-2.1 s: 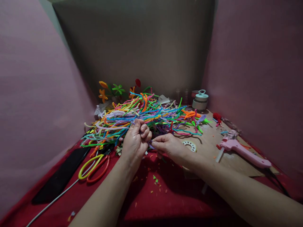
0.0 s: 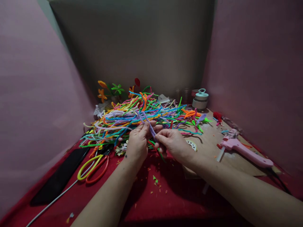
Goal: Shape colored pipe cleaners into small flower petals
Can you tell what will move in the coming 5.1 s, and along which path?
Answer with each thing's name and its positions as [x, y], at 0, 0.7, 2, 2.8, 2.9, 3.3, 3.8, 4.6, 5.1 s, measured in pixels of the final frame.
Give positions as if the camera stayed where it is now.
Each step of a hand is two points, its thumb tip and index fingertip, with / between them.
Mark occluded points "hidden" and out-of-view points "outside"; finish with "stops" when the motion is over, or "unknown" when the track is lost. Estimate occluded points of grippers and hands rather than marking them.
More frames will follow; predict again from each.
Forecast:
lavender pipe cleaner: [149, 126] [149, 128] [149, 129] [148, 124] [148, 124] [149, 127] [149, 127] [155, 129] [156, 129]
left hand: [151, 121]/[155, 123] [147, 120]/[151, 123] [146, 119]/[150, 123] [155, 123]/[159, 127] [155, 123]/[159, 127] [154, 124]/[154, 128] [156, 126]/[155, 130] [157, 126]/[156, 129] [158, 129]/[155, 134]
right hand: [154, 136]/[157, 144] [154, 138]/[152, 137] [153, 138]/[154, 139] [157, 131]/[156, 136] [159, 131]/[156, 135] [154, 137]/[159, 141] [155, 137]/[157, 140] [156, 133]/[158, 138] [156, 136]/[158, 139]

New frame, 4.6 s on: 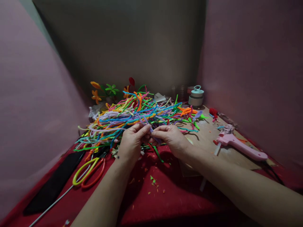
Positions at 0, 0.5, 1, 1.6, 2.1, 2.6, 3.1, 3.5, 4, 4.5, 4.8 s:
lavender pipe cleaner: [150, 129] [151, 129] [152, 129] [150, 128] [150, 127] [149, 132] [151, 135] [153, 132] [150, 126] [153, 127] [151, 130]
left hand: [151, 126]/[151, 129] [153, 128]/[150, 134] [153, 129]/[150, 133] [150, 127]/[147, 126] [151, 131]/[154, 132] [151, 138]/[150, 141] [148, 131]/[147, 134] [150, 133]/[151, 135] [149, 130]/[147, 135] [149, 132]/[151, 132] [148, 132]/[147, 138]
right hand: [151, 133]/[153, 138] [151, 136]/[154, 139] [153, 135]/[156, 138] [152, 134]/[154, 137] [154, 135]/[157, 137] [152, 140]/[154, 142] [155, 133]/[154, 138] [152, 134]/[154, 138] [152, 134]/[153, 138] [155, 132]/[155, 137] [156, 130]/[154, 134]

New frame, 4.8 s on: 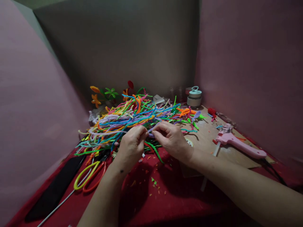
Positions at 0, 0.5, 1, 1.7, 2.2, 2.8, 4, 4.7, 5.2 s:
lavender pipe cleaner: [151, 132] [150, 137] [150, 138] [152, 136] [152, 139] [153, 140] [159, 128] [157, 131] [159, 131]
left hand: [147, 134]/[147, 139] [149, 136]/[148, 141] [152, 134]/[150, 137] [152, 132]/[150, 136] [152, 134]/[150, 137] [152, 136]/[151, 137] [161, 137]/[161, 141] [160, 141]/[158, 147] [159, 145]/[157, 133]
right hand: [155, 131]/[153, 135] [151, 140]/[153, 143] [151, 140]/[153, 145] [151, 141]/[154, 146] [150, 143]/[154, 148] [149, 144]/[153, 147] [156, 132]/[159, 135] [155, 133]/[158, 135] [159, 128]/[161, 130]

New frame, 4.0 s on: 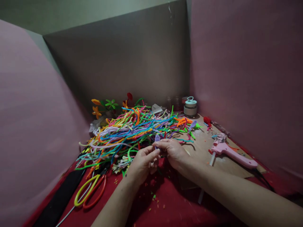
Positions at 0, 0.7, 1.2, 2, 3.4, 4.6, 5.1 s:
lavender pipe cleaner: [157, 141] [156, 144] [158, 144] [156, 147] stops
left hand: [159, 150]/[159, 154] [159, 153]/[157, 160] [157, 158]/[155, 145] [151, 150]/[154, 152] [155, 157]/[161, 146] [160, 155]/[154, 148] [161, 156]/[158, 149]
right hand: [154, 145]/[158, 148] [154, 146]/[157, 148] [157, 141]/[159, 142] [154, 149]/[158, 149] [159, 154]/[157, 155] [154, 152]/[158, 153] [154, 147]/[157, 149]

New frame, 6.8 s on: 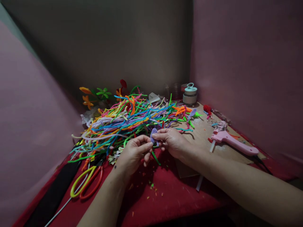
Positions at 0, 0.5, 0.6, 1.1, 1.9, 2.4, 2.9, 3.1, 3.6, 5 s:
lavender pipe cleaner: [154, 136] [150, 133] [150, 132] [148, 132] [150, 134] stops
left hand: [154, 143]/[152, 144] [151, 140]/[148, 142] [150, 140]/[148, 141] [150, 139]/[147, 139] [152, 142]/[151, 141] [153, 142]/[151, 142] [154, 141]/[150, 143] [154, 141]/[151, 143] [156, 141]/[152, 141] [155, 142]/[152, 146]

